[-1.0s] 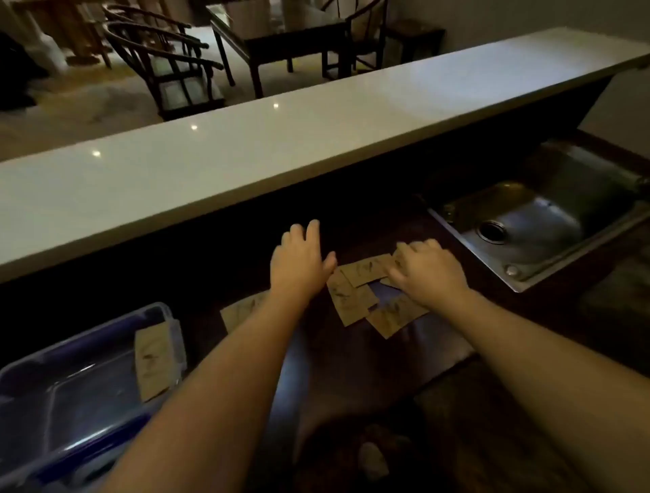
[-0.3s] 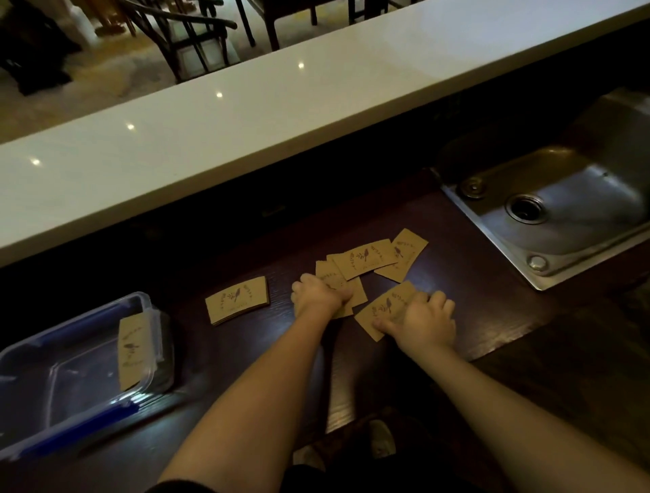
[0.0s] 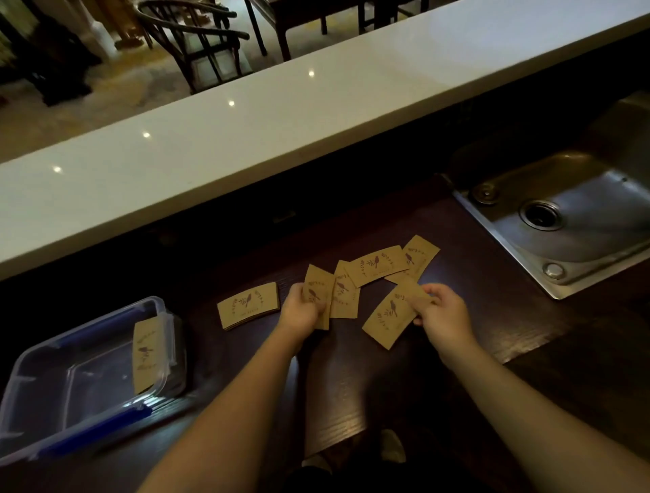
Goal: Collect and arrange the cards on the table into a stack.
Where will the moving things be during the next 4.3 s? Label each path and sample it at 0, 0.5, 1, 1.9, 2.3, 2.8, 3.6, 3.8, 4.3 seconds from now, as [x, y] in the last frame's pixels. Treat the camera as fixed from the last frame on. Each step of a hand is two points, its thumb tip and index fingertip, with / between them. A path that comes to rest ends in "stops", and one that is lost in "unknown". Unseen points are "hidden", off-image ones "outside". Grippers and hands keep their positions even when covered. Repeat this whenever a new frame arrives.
brown printed card: [394, 313] [347, 316] [331, 321] hidden hidden hidden hidden hidden hidden
brown printed card: [378, 264] [378, 264] [375, 265] [341, 320] [329, 314] [322, 306] hidden hidden hidden
brown printed card: [415, 258] [415, 258] [415, 258] [415, 258] [405, 265] [378, 260] [286, 326] [283, 322] hidden
brown printed card: [345, 290] [345, 290] [345, 290] [345, 290] [345, 290] [345, 290] [327, 279] [328, 277] [320, 292]
left hand: [321, 301]/[313, 289] [351, 311]/[358, 298] [337, 323]/[338, 301] [349, 327]/[356, 299] [331, 320]/[337, 291] [311, 283]/[334, 288] [288, 333]/[291, 310] [286, 328]/[288, 307] [333, 306]/[334, 286]
right hand: [412, 296]/[414, 293] [354, 292]/[359, 278] [379, 270]/[397, 242] [334, 291]/[325, 269] [398, 269]/[418, 239] [390, 245]/[383, 234] [324, 290]/[342, 260] [338, 271]/[345, 259] [332, 284]/[339, 268]

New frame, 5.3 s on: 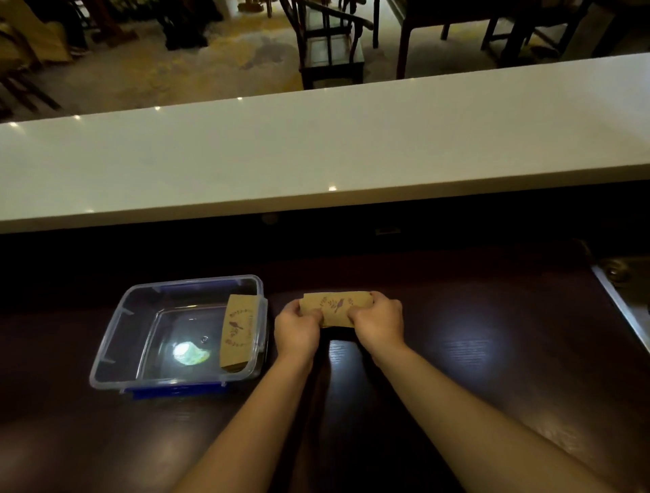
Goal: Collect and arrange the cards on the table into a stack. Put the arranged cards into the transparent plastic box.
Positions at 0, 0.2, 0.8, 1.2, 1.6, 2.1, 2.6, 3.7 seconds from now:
stack of brown printed cards: [337, 309] [337, 313] [335, 322] [354, 327] [358, 336] [346, 336] [293, 355] [206, 331]
left hand: [318, 313]/[317, 303] [318, 316]/[321, 309] [327, 319]/[311, 303] [335, 342]/[329, 302] [343, 351]/[336, 317] [331, 356]/[320, 328] [283, 363]/[292, 348] [201, 328]/[204, 328]
right hand: [351, 310]/[361, 299] [351, 315]/[363, 312] [344, 325]/[357, 308] [368, 343]/[370, 304] [372, 351]/[379, 313] [370, 335]/[398, 291] [289, 363]/[288, 341] [252, 324]/[242, 316]

